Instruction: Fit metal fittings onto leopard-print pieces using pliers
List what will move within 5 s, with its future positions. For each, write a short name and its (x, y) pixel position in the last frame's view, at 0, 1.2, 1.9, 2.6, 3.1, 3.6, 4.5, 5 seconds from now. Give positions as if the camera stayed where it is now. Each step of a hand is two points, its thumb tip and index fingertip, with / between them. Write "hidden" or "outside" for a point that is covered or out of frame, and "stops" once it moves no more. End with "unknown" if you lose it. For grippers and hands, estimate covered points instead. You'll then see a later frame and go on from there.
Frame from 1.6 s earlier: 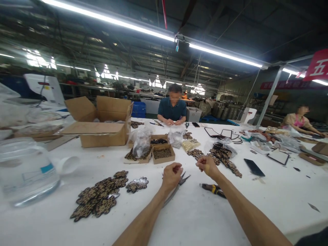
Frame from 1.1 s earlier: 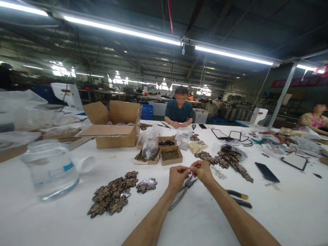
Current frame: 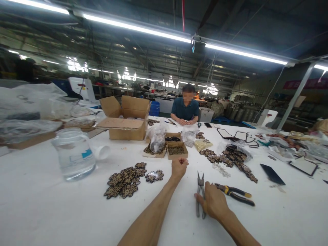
grey long-nose pliers: (200, 191) (197, 159) stops
left hand: (187, 162)/(187, 162) (189, 159)/(188, 163) (194, 143)/(192, 144) (197, 145)/(195, 146) (198, 145)/(196, 145) (198, 145)/(196, 146) (198, 145)/(197, 144) (199, 144)/(200, 144)
right hand: (200, 195)/(204, 190) (196, 161)/(192, 160) (198, 164)/(193, 163) (198, 166)/(192, 164) (198, 167)/(193, 165) (198, 168)/(194, 165) (199, 165)/(193, 164) (197, 162)/(193, 162)

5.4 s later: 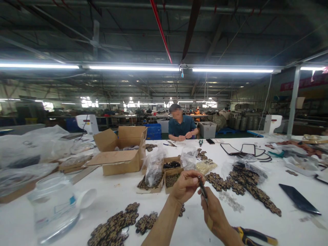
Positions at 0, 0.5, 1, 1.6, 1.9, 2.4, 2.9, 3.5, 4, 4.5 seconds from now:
grey long-nose pliers: (201, 195) (204, 191) (204, 191) (206, 192) (207, 193) (211, 192) stops
small metal ring: (199, 178) (200, 180) (200, 179) (202, 183) (204, 185) (209, 183) stops
left hand: (197, 181)/(202, 177) (199, 181)/(202, 180) (199, 181)/(203, 180) (202, 184)/(206, 183) (204, 186)/(209, 184) (210, 189)/(209, 183) (209, 188)/(211, 182) (209, 185)/(209, 180) (209, 185)/(209, 180) (208, 183)/(208, 179)

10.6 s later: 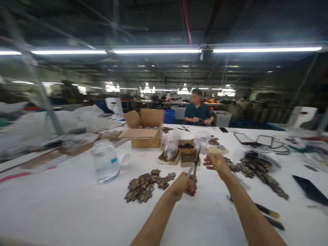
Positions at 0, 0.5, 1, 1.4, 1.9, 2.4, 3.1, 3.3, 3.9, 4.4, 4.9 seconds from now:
grey long-nose pliers: (194, 168) (206, 166) (209, 169) (211, 167) (210, 169) (211, 171) (211, 172) (212, 171) (211, 172) (213, 173) (214, 174)
left hand: (197, 188)/(199, 184) (199, 186)/(211, 183) (201, 189)/(213, 187) (204, 185)/(214, 184) (202, 186)/(213, 185) (202, 191)/(212, 188) (203, 191)/(213, 188) (204, 191)/(213, 188) (204, 191)/(211, 188) (204, 193)/(212, 190) (205, 194)/(212, 190)
right hand: (215, 159)/(216, 156) (238, 163)/(237, 163) (244, 174)/(242, 172) (251, 180)/(251, 180) (247, 181)/(247, 178) unknown

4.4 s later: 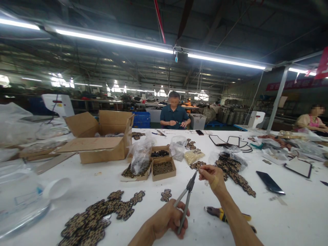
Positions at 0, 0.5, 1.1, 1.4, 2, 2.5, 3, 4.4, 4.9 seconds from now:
grey long-nose pliers: (188, 191) (188, 192) (189, 192) (190, 193) (191, 194) (190, 194) (190, 195) (168, 182) (151, 177)
small silver metal fitting: (198, 169) (198, 171) (199, 171) (201, 173) (202, 174) (203, 175) (203, 175) hidden hidden
left hand: (177, 224)/(187, 215) (179, 225)/(186, 214) (178, 225)/(188, 217) (176, 227)/(188, 217) (176, 227)/(189, 218) (175, 227)/(188, 218) (175, 228)/(189, 221) (160, 210)/(172, 200) (146, 207)/(158, 194)
right hand: (201, 170)/(200, 168) (201, 170)/(200, 169) (204, 172)/(202, 168) (205, 174)/(201, 170) (206, 174)/(202, 174) (207, 175)/(203, 175) (206, 176)/(203, 175) (235, 186)/(236, 187) (172, 202)/(174, 193)

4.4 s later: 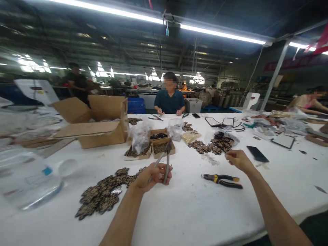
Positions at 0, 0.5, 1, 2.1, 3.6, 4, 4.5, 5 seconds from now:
grey long-nose pliers: (167, 156) (149, 153) (151, 157) (173, 157) (178, 163) stops
leopard-print flower-shaped piece: (165, 169) (165, 169) hidden (196, 150) stops
small silver metal fitting: hidden hidden hidden (183, 140) (190, 147) stops
left hand: (160, 178)/(171, 170) (148, 176)/(158, 167) (148, 180)/(157, 171) (163, 182)/(171, 173) (165, 188)/(173, 179) stops
right hand: (225, 156)/(226, 157) (171, 173)/(172, 166) (162, 178)/(166, 170) (197, 147)/(195, 150) (196, 149)/(193, 145) stops

